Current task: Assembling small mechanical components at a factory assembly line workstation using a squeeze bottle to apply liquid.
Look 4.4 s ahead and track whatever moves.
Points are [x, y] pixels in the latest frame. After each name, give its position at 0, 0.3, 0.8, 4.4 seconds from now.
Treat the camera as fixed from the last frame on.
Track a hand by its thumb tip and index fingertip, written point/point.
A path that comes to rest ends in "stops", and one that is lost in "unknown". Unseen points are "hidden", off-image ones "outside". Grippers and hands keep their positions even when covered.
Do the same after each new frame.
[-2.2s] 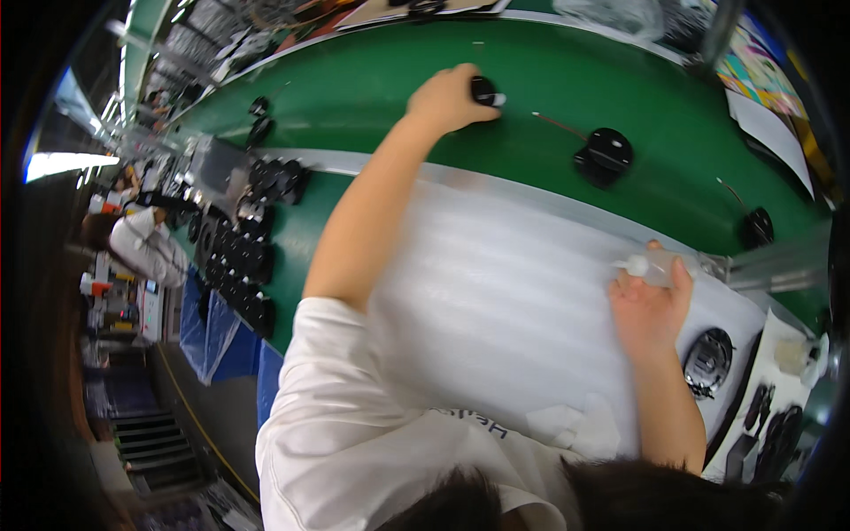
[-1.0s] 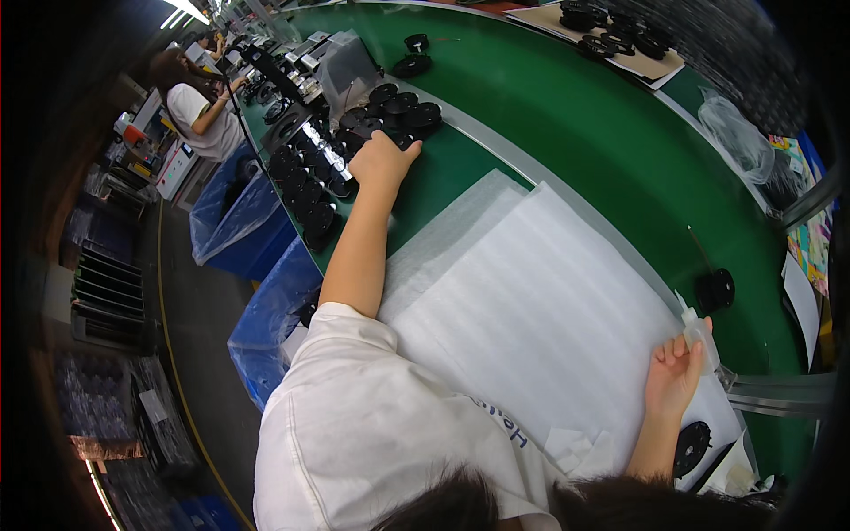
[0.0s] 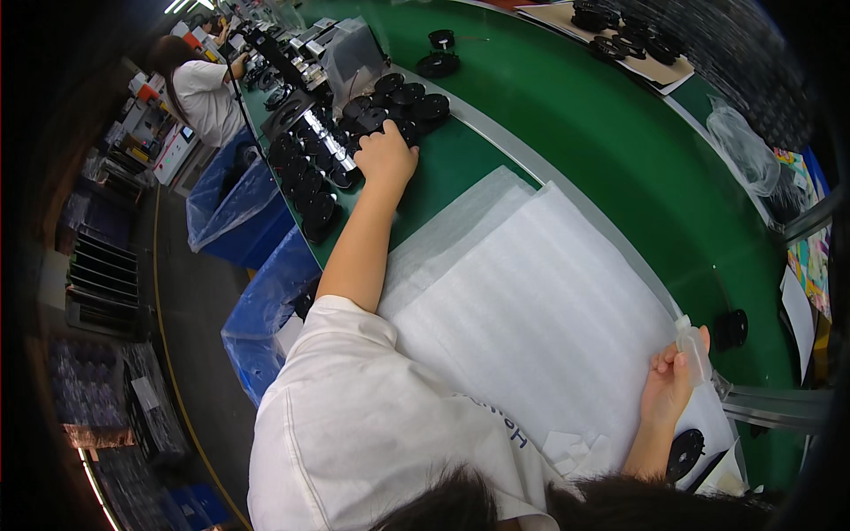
black gear assembly with wire: [401, 134] [405, 133] [387, 144] [387, 144]
translucent squeeze bottle: [693, 350] [692, 349] [649, 351] [651, 358]
left hand: [416, 154]/[388, 133] [415, 152]/[389, 131] [429, 135]/[413, 93] unknown
right hand: [685, 355]/[699, 325] [681, 360]/[700, 325] [629, 361]/[669, 324] unknown

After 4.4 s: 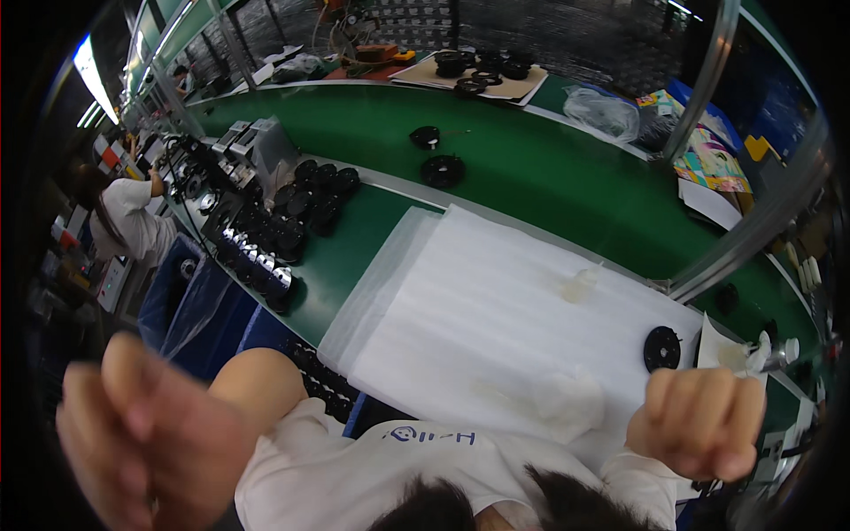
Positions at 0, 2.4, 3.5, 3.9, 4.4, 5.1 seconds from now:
black gear assembly with wire: [425, 137] [425, 137] [471, 170] [468, 168] [509, 205] [534, 272]
translucent squeeze bottle: [578, 285] [578, 285] [578, 285] [578, 285] [606, 277] [636, 209]
right hand: [729, 460]/[714, 462] [663, 395]/[655, 381] [605, 305]/[602, 303] [602, 319]/[602, 311] [595, 327]/[602, 291] [664, 257]/[646, 239]

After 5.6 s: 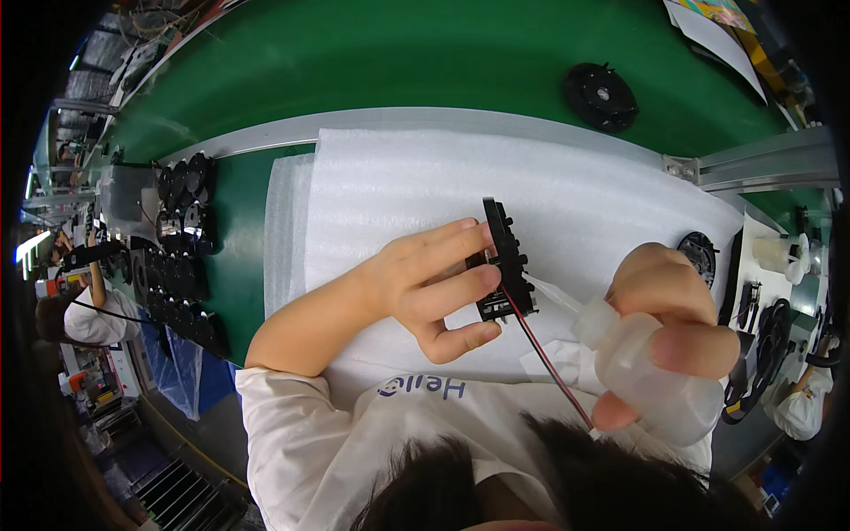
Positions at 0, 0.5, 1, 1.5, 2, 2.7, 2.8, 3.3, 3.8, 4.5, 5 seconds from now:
black gear assembly with wire: [503, 265] [507, 264] [514, 264] [510, 258] [498, 239] [493, 238] [491, 236] [488, 238] [475, 226] [461, 219] [421, 66]
translucent squeeze bottle: [651, 372] [618, 359] [606, 356] [600, 361] [597, 376] [579, 373] [579, 378] [569, 363] [571, 356] [573, 357] [592, 164]
left hand: [484, 312]/[489, 326] [492, 299]/[495, 330] [490, 275]/[500, 328] [490, 301]/[494, 330] [480, 292]/[494, 276] [500, 274]/[475, 222] [503, 278]/[463, 196] [499, 282]/[463, 191] [497, 294]/[447, 196] [471, 270]/[430, 195] [398, 92]/[337, 55]
right hand: [586, 426]/[666, 348] [566, 415]/[633, 342] [562, 390]/[629, 345] [569, 400]/[623, 354] [562, 406]/[614, 375] [552, 381]/[588, 388] [552, 386]/[590, 396] [551, 369]/[576, 376] [559, 350]/[573, 363] [546, 365]/[578, 357] [583, 172]/[556, 134]

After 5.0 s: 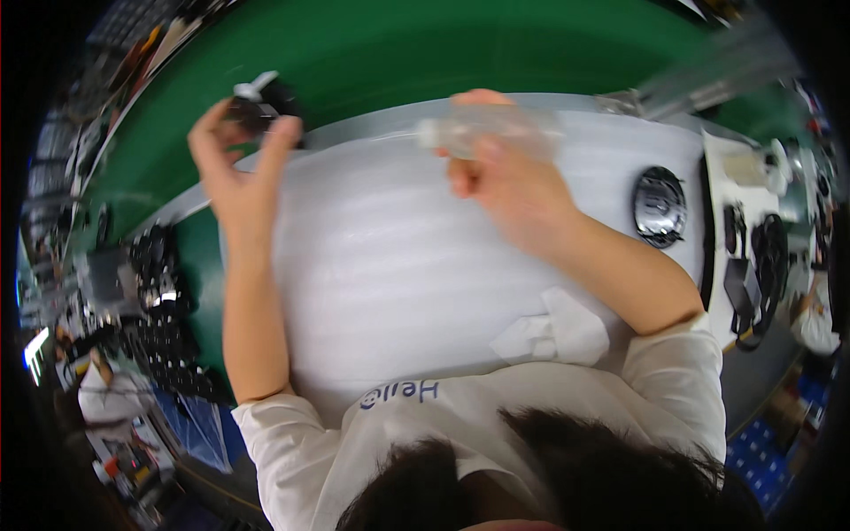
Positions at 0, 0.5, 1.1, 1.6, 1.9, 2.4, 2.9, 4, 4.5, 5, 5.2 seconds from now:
black gear assembly with wire: [266, 110] [588, 63] stops
translucent squeeze bottle: [494, 133] [401, 173] [399, 183] stops
crumpled white tissue: [555, 332] [555, 332] [555, 332] [585, 314] [754, 190] [721, 201] stops
round black plastic disc: [659, 206] [659, 206] [659, 206] [659, 206] [659, 206] [659, 206] [659, 206] [659, 206] [677, 205] [774, 236] [761, 223]
left hand: [295, 123]/[235, 106] [245, 92]/[219, 96] [229, 99]/[217, 103] [241, 93]/[225, 96] [241, 94]/[226, 96] [257, 94]/[241, 88] [269, 97]/[252, 95] [261, 96]/[245, 89] stops
right hand: [485, 144]/[458, 112] [418, 242]/[374, 204] [561, 315]/[533, 284] [622, 331]/[624, 308] [757, 241]/[773, 222] [593, 255]/[592, 227] [460, 259]/[418, 222] [628, 230]/[662, 162] [663, 232]/[676, 190] [771, 241]/[779, 242] [764, 231]/[760, 229]

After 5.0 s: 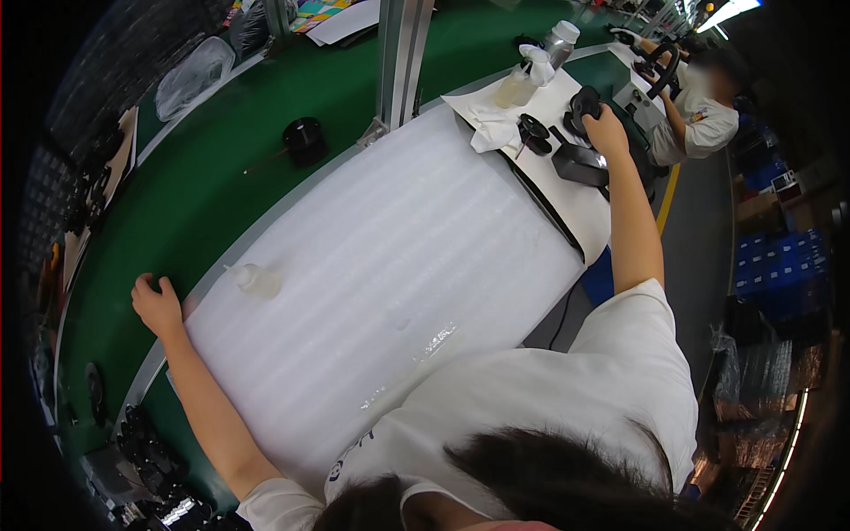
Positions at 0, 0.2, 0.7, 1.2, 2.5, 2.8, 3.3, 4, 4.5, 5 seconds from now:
translucent squeeze bottle: [259, 281] [259, 281] [259, 281] [259, 281] [262, 211] [256, 214] [248, 219] [254, 215] [275, 209] [272, 206]
round black plastic disc: [584, 110] [571, 114] [572, 120] [574, 127] [574, 127] [574, 127] [574, 127] [574, 127] [574, 127] hidden
left hand: [159, 280]/[147, 277] [161, 282]/[150, 278] [166, 279]/[154, 276] [170, 274]/[160, 272] [158, 293]/[145, 286] [156, 294]/[143, 289] [152, 298]/[140, 294] [136, 453]/[125, 455] [173, 502]/[161, 506] [163, 452]/[156, 465]
right hand: [586, 117]/[595, 110] [577, 117]/[577, 119] [539, 120]/[543, 103] [338, 307]/[291, 305] [256, 196]/[250, 231] [244, 202]/[242, 241] [235, 206]/[235, 243] [241, 210]/[242, 244] [276, 186]/[270, 207] [276, 173]/[266, 209]

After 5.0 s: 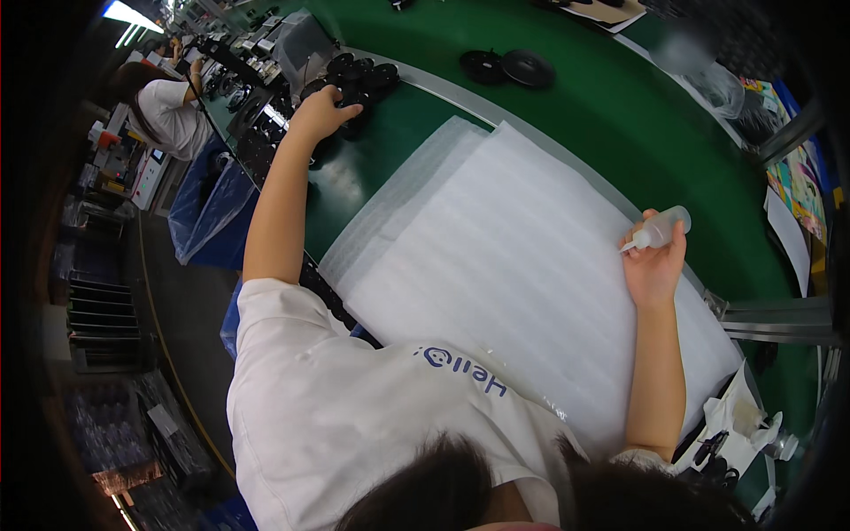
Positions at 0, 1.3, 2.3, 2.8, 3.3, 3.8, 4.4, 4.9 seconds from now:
black gear assembly with wire: [349, 112] [612, 192] [592, 280] [590, 281] [595, 267] [594, 259] stops
translucent squeeze bottle: [661, 228] [715, 342] [679, 355] [667, 356] [655, 367] [648, 368] [644, 373] [643, 360]
left hand: [359, 109]/[337, 99] [585, 227]/[604, 167] [580, 277]/[590, 307] [580, 278]/[592, 309] [572, 286]/[597, 252] [579, 292]/[606, 248] [571, 298]/[596, 213] [573, 302]/[593, 217]
right hand: [682, 220]/[649, 215] [673, 378]/[726, 306] [631, 381]/[697, 328] [629, 371]/[685, 339] [617, 379]/[670, 354] [605, 381]/[664, 356] [601, 388]/[658, 364] [605, 373]/[657, 346]

